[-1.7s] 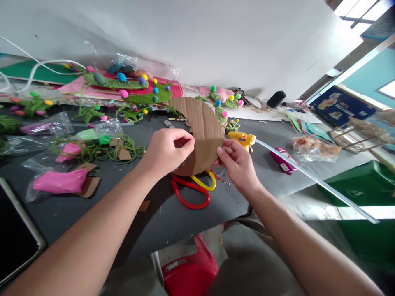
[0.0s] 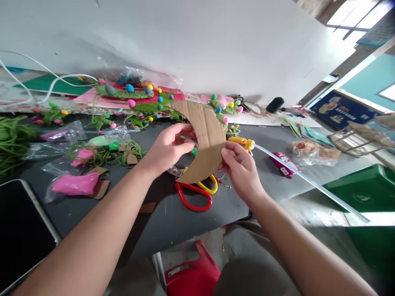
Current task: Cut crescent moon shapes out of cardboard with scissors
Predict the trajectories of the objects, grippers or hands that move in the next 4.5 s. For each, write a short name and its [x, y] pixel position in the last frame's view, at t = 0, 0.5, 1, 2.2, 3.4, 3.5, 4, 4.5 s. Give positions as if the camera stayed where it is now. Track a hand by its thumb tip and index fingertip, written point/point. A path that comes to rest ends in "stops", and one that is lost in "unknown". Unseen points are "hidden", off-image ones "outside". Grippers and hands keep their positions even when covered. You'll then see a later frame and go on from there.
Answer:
brown cardboard crescent: [210, 141] [209, 145] [200, 149] [178, 133] [181, 115] [183, 114] [183, 108] [181, 104]
left hand: [200, 142]/[199, 136] [207, 143]/[196, 155] [205, 139]/[202, 124] [178, 118]/[165, 106] [171, 120]/[161, 108] [171, 121]/[162, 108] [170, 125]/[165, 115] [166, 124]/[164, 122]
right hand: [222, 148]/[221, 148] [216, 152]/[213, 152] [202, 152]/[194, 155] [190, 156]/[189, 149] [204, 138]/[206, 131] [206, 135]/[208, 128] [206, 118]/[207, 113] [202, 113]/[203, 109]

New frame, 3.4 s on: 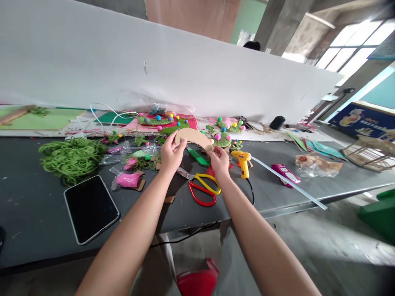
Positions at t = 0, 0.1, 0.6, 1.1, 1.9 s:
brown cardboard crescent: [193, 136] [194, 135] [195, 131] [193, 128] [206, 137]
left hand: [187, 139]/[180, 132] [187, 140]/[181, 132] [185, 143]/[182, 136] [183, 142]/[181, 141] [191, 147]/[189, 143]
right hand: [210, 151]/[212, 146] [212, 149]/[214, 144] [212, 137]/[213, 133] [209, 133]/[210, 130] [210, 154]/[224, 143]

